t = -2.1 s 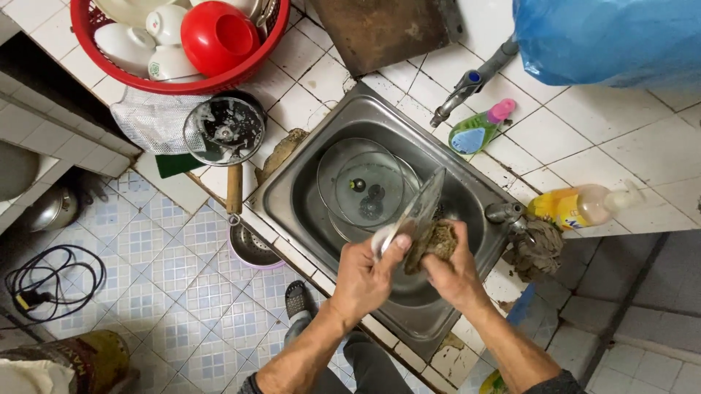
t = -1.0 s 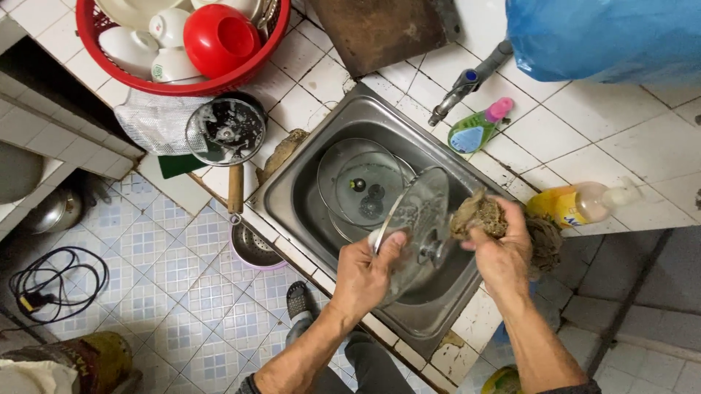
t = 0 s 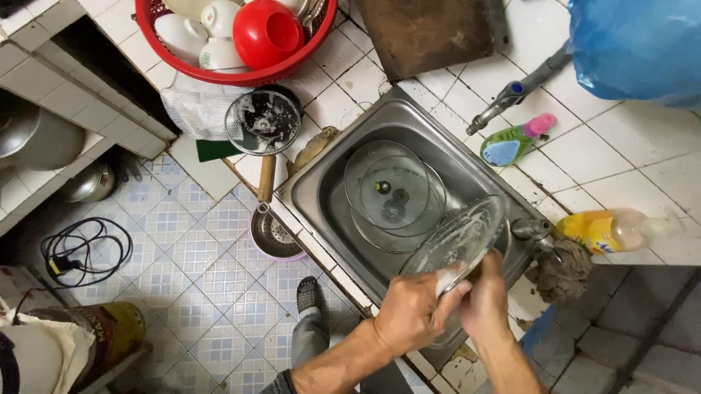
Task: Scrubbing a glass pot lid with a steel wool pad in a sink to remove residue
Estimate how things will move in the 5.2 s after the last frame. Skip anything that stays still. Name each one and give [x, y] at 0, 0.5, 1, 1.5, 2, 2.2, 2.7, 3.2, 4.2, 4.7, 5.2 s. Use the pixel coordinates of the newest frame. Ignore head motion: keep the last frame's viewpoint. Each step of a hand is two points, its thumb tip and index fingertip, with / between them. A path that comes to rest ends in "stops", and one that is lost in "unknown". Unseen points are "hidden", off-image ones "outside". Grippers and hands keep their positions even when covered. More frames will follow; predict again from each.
large soapy glass pot lid: [458, 247] [465, 257] [460, 249] [465, 255] [459, 247] [460, 262] [428, 278] [438, 278] [408, 282] [383, 265] [375, 249]
brown dishcloth: hidden hidden [511, 244] [505, 245] [506, 243] [499, 242] [480, 240] [418, 241] [487, 222] [425, 261] [424, 260]
left hand: [466, 288]/[448, 294] [476, 306]/[477, 284] [461, 284]/[462, 287] [456, 287]/[463, 282] [462, 281]/[455, 292] [471, 304]/[476, 283] [418, 268]/[426, 277] [418, 277]/[418, 294] [388, 278]/[392, 278] [341, 252]/[353, 251] [334, 243]/[353, 243]

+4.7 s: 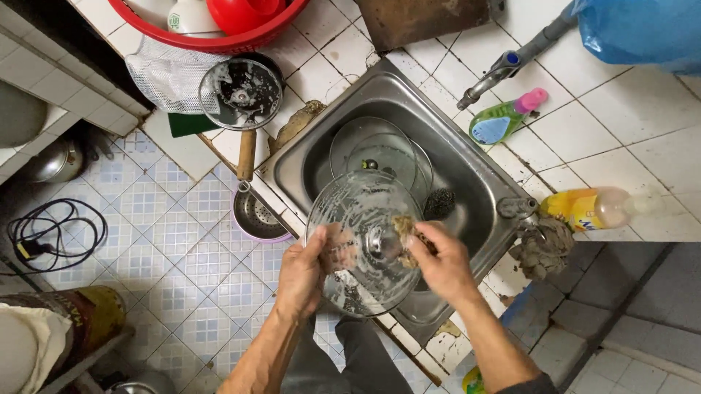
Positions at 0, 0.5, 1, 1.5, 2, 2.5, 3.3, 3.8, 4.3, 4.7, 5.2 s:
large soapy glass pot lid: [365, 243] [356, 226] [374, 207] [385, 212] [370, 248] [385, 240] [410, 257] [412, 272] [409, 279] [409, 275] [420, 274]
brown dishcloth: [407, 238] [407, 237] [402, 229] [402, 240] [402, 250] [412, 243] [441, 222] [415, 218] [447, 216] [463, 221] [454, 213]
left hand: [321, 230]/[334, 228] [314, 221]/[333, 220] [377, 235]/[376, 261] [385, 246]/[393, 249] [366, 243]/[378, 253] [370, 267]/[376, 250] [393, 287]/[401, 271] [394, 295]/[404, 282] [370, 292]/[384, 281] [350, 260]/[361, 272] [370, 238]/[377, 261]
right hand: [411, 235]/[419, 223] [405, 233]/[407, 226] [388, 229]/[393, 205] [396, 247]/[399, 234] [394, 262]/[390, 242] [407, 259]/[417, 245] [439, 236]/[441, 221] [418, 230]/[419, 209] [449, 216]/[445, 201] [458, 220]/[453, 233] [445, 213]/[437, 226]

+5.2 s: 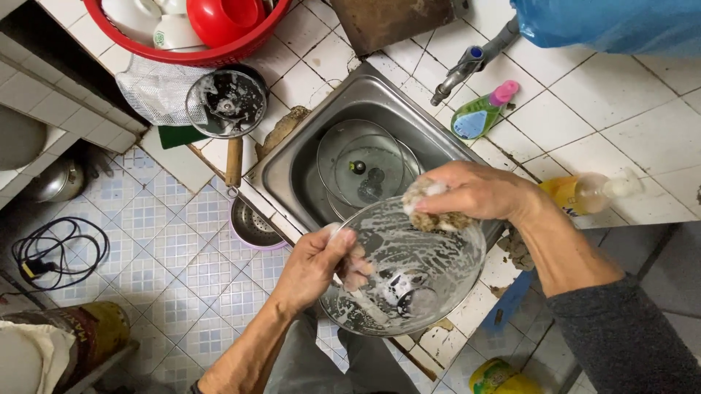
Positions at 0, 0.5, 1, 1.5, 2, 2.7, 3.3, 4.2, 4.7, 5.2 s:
large soapy glass pot lid: [401, 266] [397, 267] [382, 245] [386, 228] [400, 264] [371, 230] [353, 247] [416, 268] [433, 289] [435, 288]
brown dishcloth: [436, 207] [446, 207] [462, 256] [459, 255] [457, 225] [438, 269] [423, 244] hidden hidden hidden
steel wool pad: hidden hidden hidden hidden hidden hidden [429, 199] [452, 225] stops
left hand: [350, 233]/[359, 255] [337, 221]/[348, 242] [304, 233]/[322, 234] [329, 243]/[338, 236] [371, 212]/[367, 235] [304, 236]/[317, 226] [292, 256]/[305, 255] [383, 269]/[389, 258] [414, 284]/[415, 293] [417, 275]/[425, 273]
right hand: [423, 205]/[418, 219] [435, 203]/[419, 216] [464, 243]/[456, 253] [464, 239]/[456, 236] [463, 224]/[458, 224] [450, 248]/[439, 245] [420, 212]/[440, 188] [441, 231]/[454, 202] [431, 231]/[432, 214] [437, 231]/[435, 218]

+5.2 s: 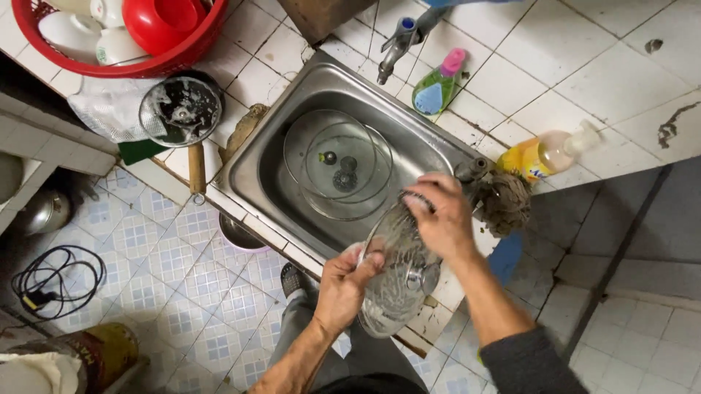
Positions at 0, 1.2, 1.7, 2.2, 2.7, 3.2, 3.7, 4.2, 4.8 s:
large soapy glass pot lid: [400, 264] [380, 236] [386, 243] [382, 237] [385, 246] [392, 244] [393, 246] [396, 248] [379, 227]
steel wool pad: [417, 202] [436, 201] [451, 211] [439, 199] [424, 194] [440, 197] [442, 199] [447, 199] [399, 213]
left hand: [380, 253]/[389, 250] [369, 222]/[373, 229] [375, 225]/[379, 230] [361, 221]/[363, 226] [378, 226]/[379, 232] [382, 229]/[384, 233] [381, 228]/[385, 232] [365, 230]/[369, 235] [375, 226]/[373, 234]
right hand: [401, 207]/[398, 194] [424, 203]/[410, 190] [426, 210]/[415, 197] [421, 216]/[428, 168] [422, 210]/[409, 177] [444, 212]/[426, 184] [456, 211]/[429, 188] [448, 213]/[429, 187] [409, 220]/[390, 197]

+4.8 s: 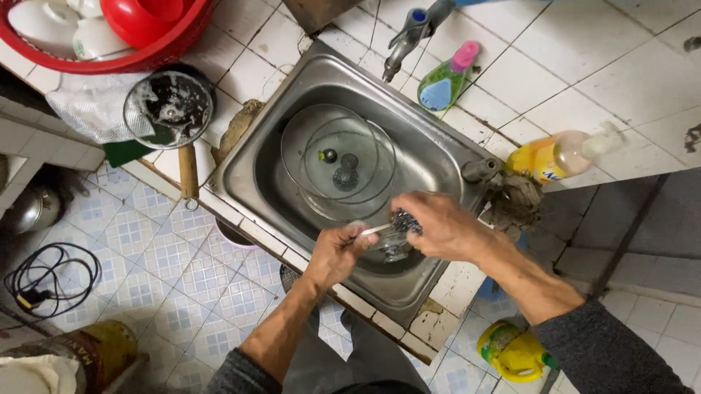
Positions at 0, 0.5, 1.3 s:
steel wool pad: [404, 222] [412, 210] [412, 221]
left hand: [379, 237]/[377, 245] [361, 220]/[359, 225] [358, 216]/[351, 218]

